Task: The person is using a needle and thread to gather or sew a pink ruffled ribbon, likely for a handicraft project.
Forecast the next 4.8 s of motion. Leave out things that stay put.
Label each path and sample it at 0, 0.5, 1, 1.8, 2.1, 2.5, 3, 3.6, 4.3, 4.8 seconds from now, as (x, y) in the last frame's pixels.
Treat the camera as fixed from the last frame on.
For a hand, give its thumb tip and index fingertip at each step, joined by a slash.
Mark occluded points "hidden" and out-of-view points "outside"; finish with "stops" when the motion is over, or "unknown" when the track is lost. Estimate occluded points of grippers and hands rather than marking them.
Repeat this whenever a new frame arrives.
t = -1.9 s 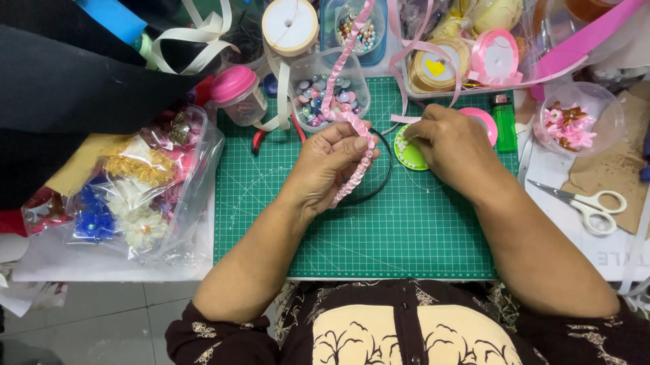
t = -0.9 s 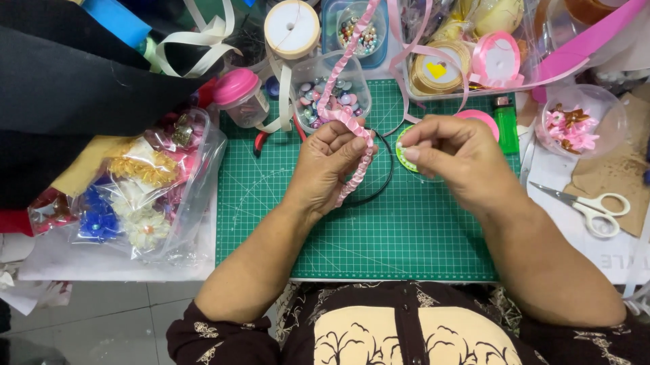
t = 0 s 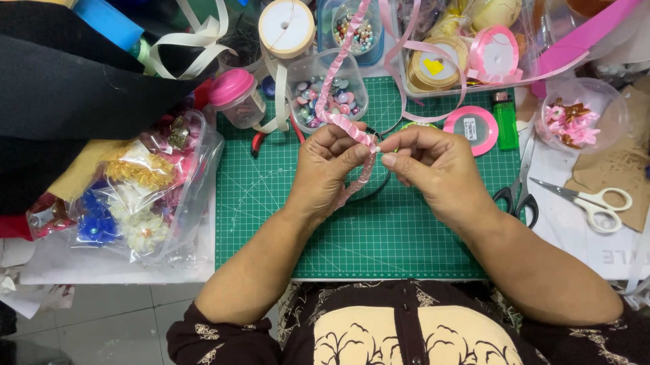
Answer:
left hand: (370, 146)/(364, 125) (370, 146)/(364, 126) (377, 150)/(369, 127) (364, 143)/(363, 128) (369, 140)/(366, 119) (367, 140)/(365, 123) (365, 139)/(364, 125) (367, 141)/(365, 128) (376, 151)/(368, 128) (383, 153)/(374, 129)
right hand: (385, 160)/(382, 148) (382, 159)/(379, 147) (380, 160)/(379, 148) (378, 158)/(378, 147) (378, 160)/(376, 143) (375, 161)/(377, 140) (375, 162)/(381, 141) (381, 157)/(393, 133) (391, 157)/(400, 129) (389, 153)/(396, 126)

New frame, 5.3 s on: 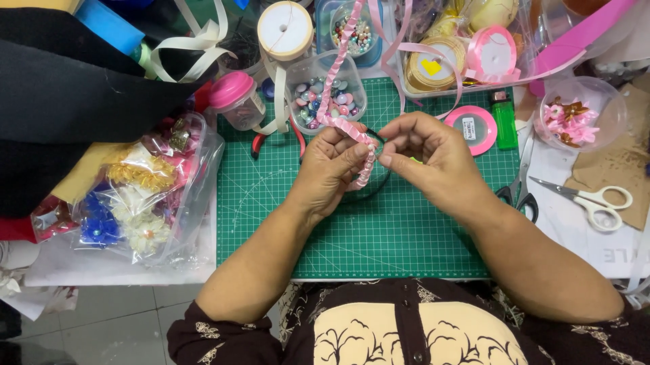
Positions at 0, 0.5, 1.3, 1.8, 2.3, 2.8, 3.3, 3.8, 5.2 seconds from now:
sewing needle with thread: (379, 155) (388, 150) (386, 155) (388, 154) (397, 143) (529, 71) (447, 116) (420, 144) (455, 158)
small white pearl bead: (378, 153) (379, 153) hidden hidden hidden (382, 183) (380, 183) (381, 183) hidden
left hand: (368, 145)/(364, 126) (365, 144)/(365, 128) (387, 166)/(387, 135) (386, 167)/(388, 134) (386, 170)/(390, 136) (379, 175)/(395, 139) (377, 175)/(394, 136) (380, 176)/(393, 135) (366, 145)/(370, 135)
right hand: (382, 158)/(381, 131) (405, 153)/(402, 124) (388, 154)/(385, 151) (383, 151)/(380, 151) (407, 125)/(406, 129) (542, 49)/(536, 63) (468, 124)/(461, 110) (424, 131)/(417, 139) (478, 149)/(460, 159)

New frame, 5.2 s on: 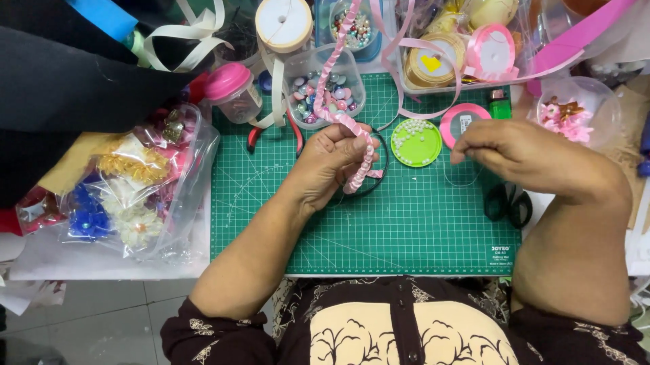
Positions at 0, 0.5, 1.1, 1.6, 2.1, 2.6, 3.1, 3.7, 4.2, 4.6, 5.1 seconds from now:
sewing needle with thread: (453, 155) (457, 131) (429, 134) (429, 135) (420, 135) (411, 132) (393, 154) (388, 158) (381, 161) stops
small white pearl bead: hidden hidden hidden hidden hidden hidden (391, 153) (388, 158) (382, 160) stops
left hand: (365, 140)/(368, 130) (366, 144)/(373, 129) (366, 142)/(372, 127) (366, 141)/(372, 127) (364, 139)/(366, 123) (365, 140)/(364, 122) (374, 152)/(369, 128) (377, 154)/(370, 127) stops
right hand: (476, 147)/(457, 156) (477, 133)/(460, 128) (439, 136)/(434, 134) (437, 135)/(432, 134) (436, 143)/(421, 132) (422, 137)/(416, 127) (392, 164)/(389, 148) (389, 165)/(386, 151) (381, 167)/(380, 153) (378, 169)/(380, 155) (379, 166)/(382, 150)

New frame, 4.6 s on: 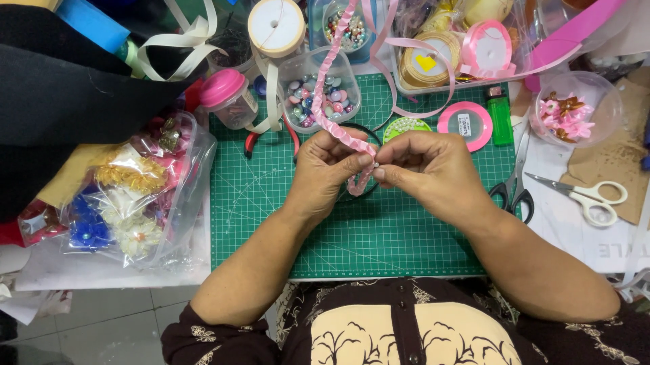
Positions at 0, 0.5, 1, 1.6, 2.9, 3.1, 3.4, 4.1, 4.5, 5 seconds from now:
sewing needle with thread: (376, 165) (377, 163) (380, 158) (379, 160) (379, 154) (380, 153) (378, 152) stops
small white pearl bead: (376, 165) (377, 162) (380, 158) (378, 159) (380, 165) (380, 165) (380, 165) (380, 159) (377, 153) (372, 147)
left hand: (375, 156)/(366, 135) (376, 157)/(368, 135) (377, 156)/(369, 134) (372, 153)/(366, 133) (377, 163)/(369, 131) (377, 165)/(371, 133) (371, 157)/(366, 129) (372, 151)/(367, 127) (367, 150)/(367, 137) (364, 145)/(366, 135)
right hand: (374, 173)/(376, 158) (375, 170)/(377, 153) (383, 159)/(384, 142) (380, 161)/(382, 143) (385, 144)/(380, 145) (385, 141)/(383, 144) (384, 144)/(380, 146) (383, 143)/(380, 145) (378, 149)/(376, 150) (377, 153)/(379, 146)

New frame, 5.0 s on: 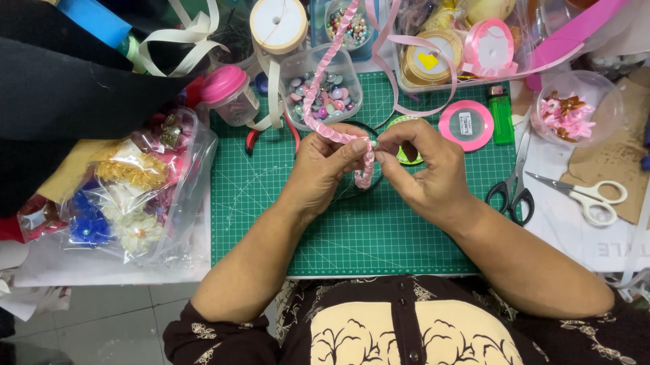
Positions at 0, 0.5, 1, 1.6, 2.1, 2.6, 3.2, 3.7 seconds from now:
pink ruffled ribbon: (323, 130) (324, 129) (322, 128) (340, 130) stops
sewing needle with thread: (375, 149) (383, 149) (383, 157) (386, 164) (389, 165) (413, 135) (408, 163) (404, 186)
small white pearl bead: (374, 144) (380, 153) (381, 158) (389, 197) (390, 204) (393, 197) hidden hidden
left hand: (365, 142)/(367, 132) (365, 141)/(367, 133) (367, 143)/(371, 134) (384, 180)/(396, 175) (391, 187)/(401, 185) (389, 179)/(401, 181) (380, 178)/(392, 182) (380, 176)/(394, 179)
right hand: (379, 149)/(381, 142) (388, 156)/(391, 139) (384, 166)/(384, 139) (388, 155)/(375, 158) (388, 159)/(389, 168) (426, 103)/(423, 110) (621, 22)/(603, 29) (409, 189)/(400, 187)

